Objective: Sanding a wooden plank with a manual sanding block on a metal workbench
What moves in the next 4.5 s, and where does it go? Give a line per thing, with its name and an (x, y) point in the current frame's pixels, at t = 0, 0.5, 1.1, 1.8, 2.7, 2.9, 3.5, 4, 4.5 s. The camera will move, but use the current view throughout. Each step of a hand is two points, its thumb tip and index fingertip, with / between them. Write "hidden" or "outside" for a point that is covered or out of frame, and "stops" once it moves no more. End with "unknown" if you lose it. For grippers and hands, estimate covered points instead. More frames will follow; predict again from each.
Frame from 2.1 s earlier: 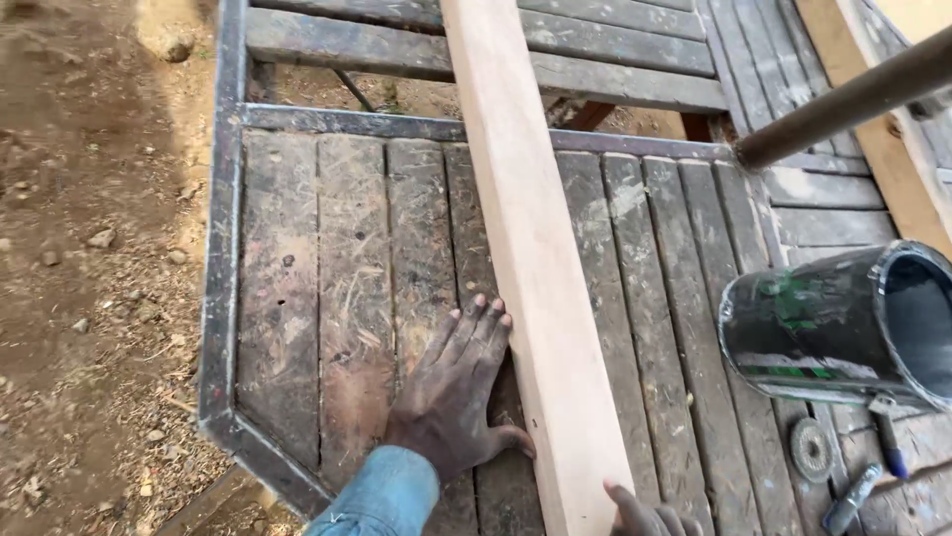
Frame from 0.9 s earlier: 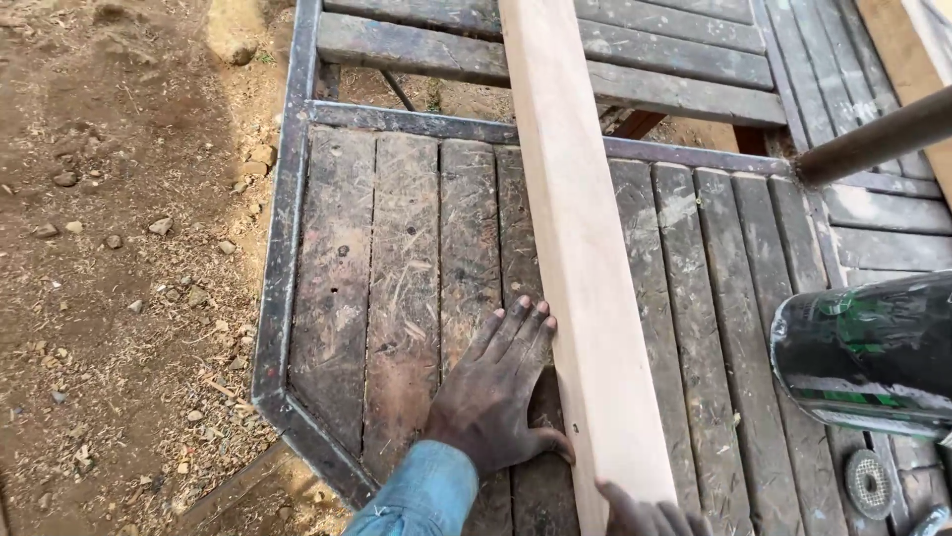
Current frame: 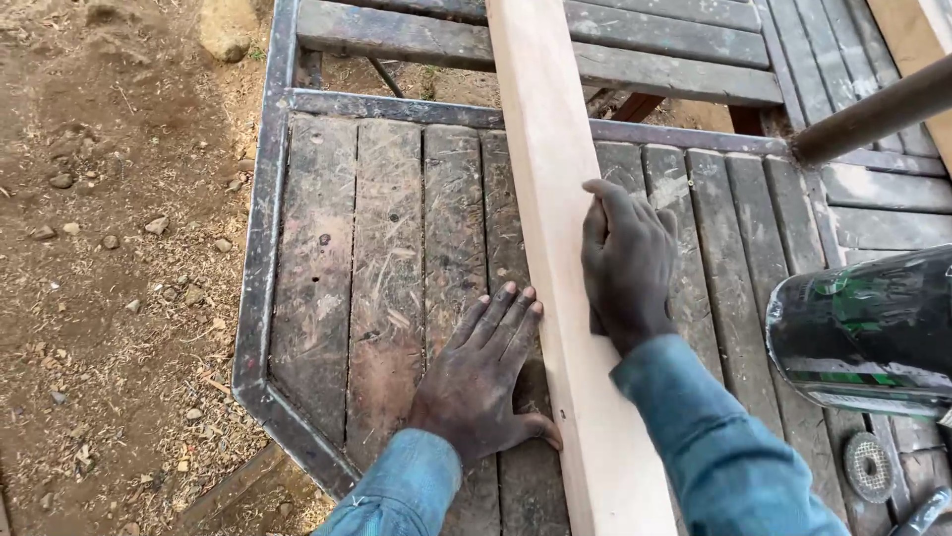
black sanding block: (602, 305) (620, 350) (619, 384) (604, 373) hidden hidden (558, 204) (560, 161) hidden
left hand: (563, 435)/(538, 303) (562, 433)/(536, 301) (562, 433)/(536, 301) (564, 422)/(536, 291) (547, 315)/(516, 182) (552, 311)/(520, 183) (550, 318)/(518, 181) (541, 315)/(519, 183) (539, 317)/(520, 184)
right hand: (598, 218)/(589, 201) (617, 263)/(606, 244) (606, 284)/(602, 258) (573, 273)/(565, 247) (552, 239)/(541, 224) (520, 125)/(519, 92) (548, 137)/(549, 108) (545, 84)/(539, 72) (543, 115)/(534, 100)

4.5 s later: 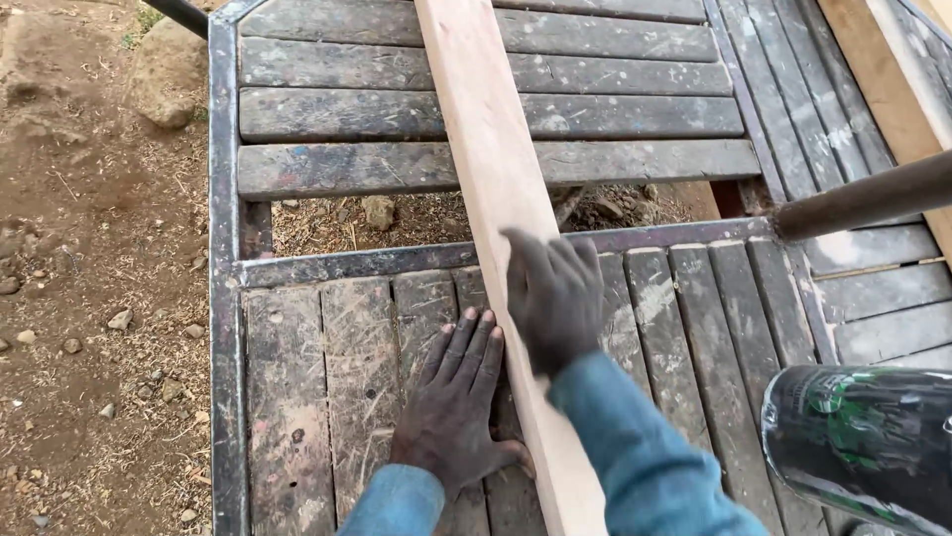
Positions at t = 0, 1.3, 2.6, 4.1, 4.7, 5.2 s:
black sanding block: hidden (552, 320) (508, 236) (498, 251) (474, 206) (482, 220)
left hand: (529, 456)/(496, 331) (534, 463)/(495, 329) (496, 307)/(454, 178) (495, 309)/(451, 178) (499, 307)/(459, 177) (495, 300)/(456, 180)
right hand: (512, 265)/(501, 251) (528, 227)/(518, 208) (480, 146)/(471, 132) (462, 165)/(456, 143) (435, 125)/(429, 106) (456, 247)/(455, 219)

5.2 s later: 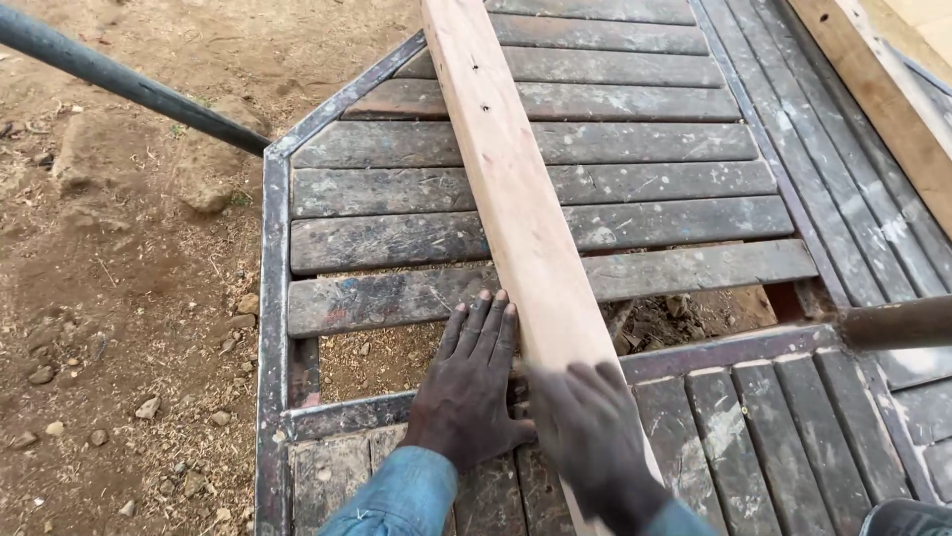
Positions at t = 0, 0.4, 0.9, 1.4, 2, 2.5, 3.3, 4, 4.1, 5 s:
black sanding block: (545, 358) (552, 371) (562, 388) (562, 375) (575, 337) (563, 334) (529, 337) (541, 378) hidden hidden
right hand: (518, 390)/(517, 361) (533, 379)/(531, 361) (522, 293)/(513, 273) (526, 280)/(516, 263) (547, 247)/(536, 233) (523, 247)/(510, 230) (481, 254)/(473, 236) (494, 295)/(486, 282) (520, 382)/(516, 363) (658, 517)/(645, 495)

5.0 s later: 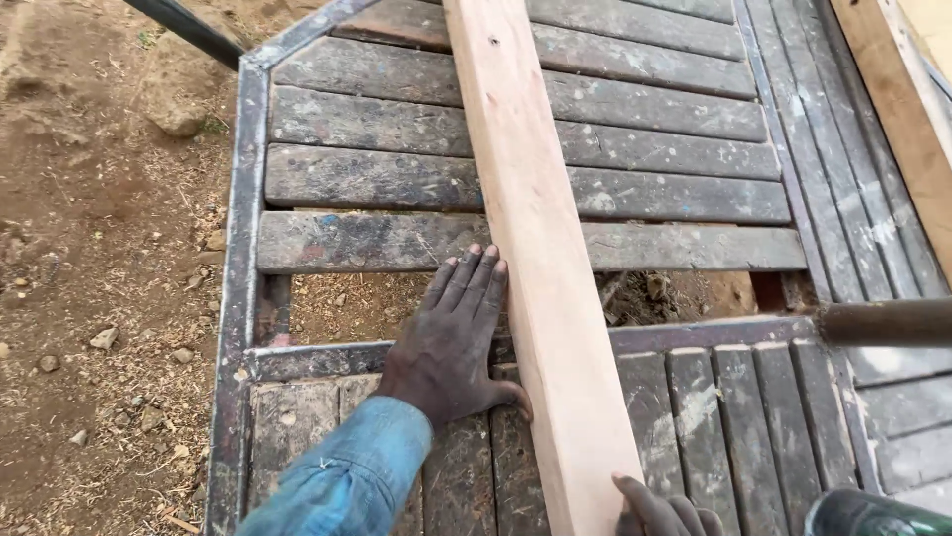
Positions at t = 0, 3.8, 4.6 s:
long pale wooden plank: (583, 432) (583, 432) (610, 454)
left hand: (534, 399)/(502, 262) (476, 457)/(469, 423) (649, 371)/(673, 360)
right hand: (626, 485)/(616, 463) outside/(631, 531) outside

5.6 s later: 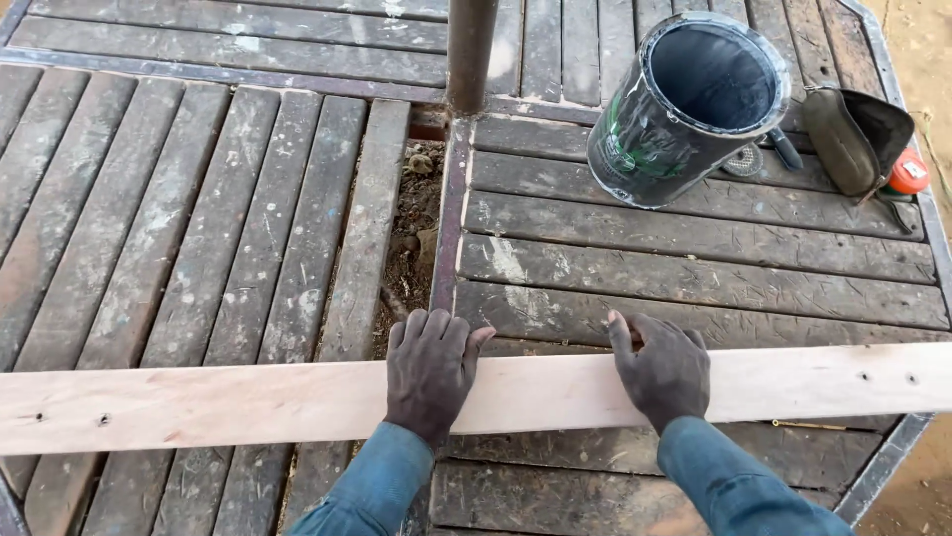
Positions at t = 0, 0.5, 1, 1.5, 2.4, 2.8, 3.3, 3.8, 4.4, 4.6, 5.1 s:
long pale wooden plank: (513, 395) (507, 390) (446, 390) (468, 392) (480, 400) (474, 390) (462, 394) (462, 406) (471, 401) stops
black sanding block: (359, 407) (327, 422) hidden hidden (421, 385) (328, 401) (190, 425) (303, 431) (167, 433) (118, 433) (321, 403)
left hand: (493, 331)/(457, 346) (344, 318)/(331, 343) (386, 330)/(370, 343) (359, 334)/(337, 355) (464, 303)/(459, 304) (376, 298)/(382, 298) (223, 316)/(209, 347) (347, 336)/(332, 352) (405, 348)/(399, 343) (154, 329)/(139, 358) (364, 315)/(365, 313)
right hand: (613, 315)/(618, 335) (617, 316)/(623, 331) (507, 312)/(513, 345) (565, 344)/(562, 341) (573, 347)/(560, 341) (577, 342)/(563, 338) (575, 341)/(562, 341) (580, 349)/(566, 344) stops

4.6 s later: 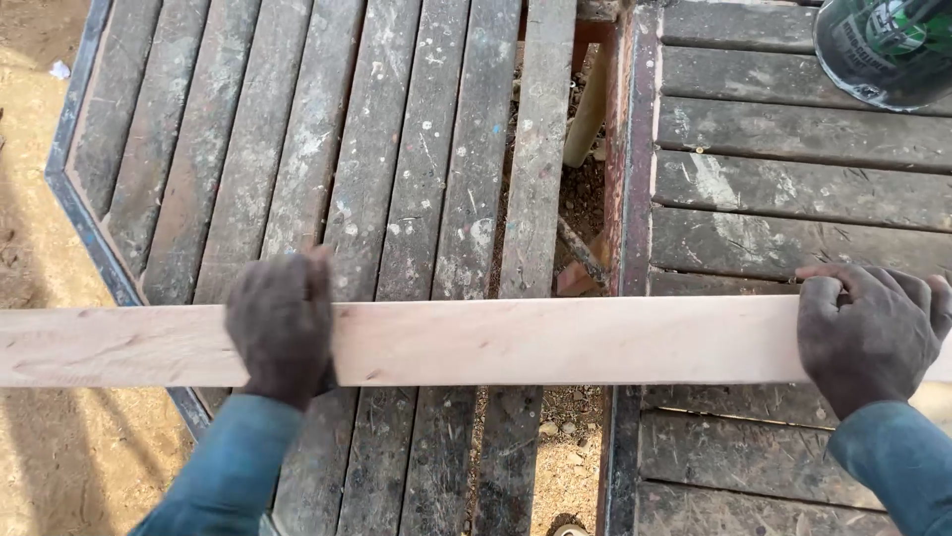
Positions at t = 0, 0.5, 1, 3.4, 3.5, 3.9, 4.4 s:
black sanding block: (320, 369) (516, 343) hidden (430, 372) (382, 366) hidden hidden
left hand: (341, 259)/(327, 291) (566, 243)/(557, 242) (690, 246)/(666, 242) (465, 263)/(448, 278) (381, 260)/(367, 268) (605, 432)/(606, 353) (419, 457)/(399, 366)

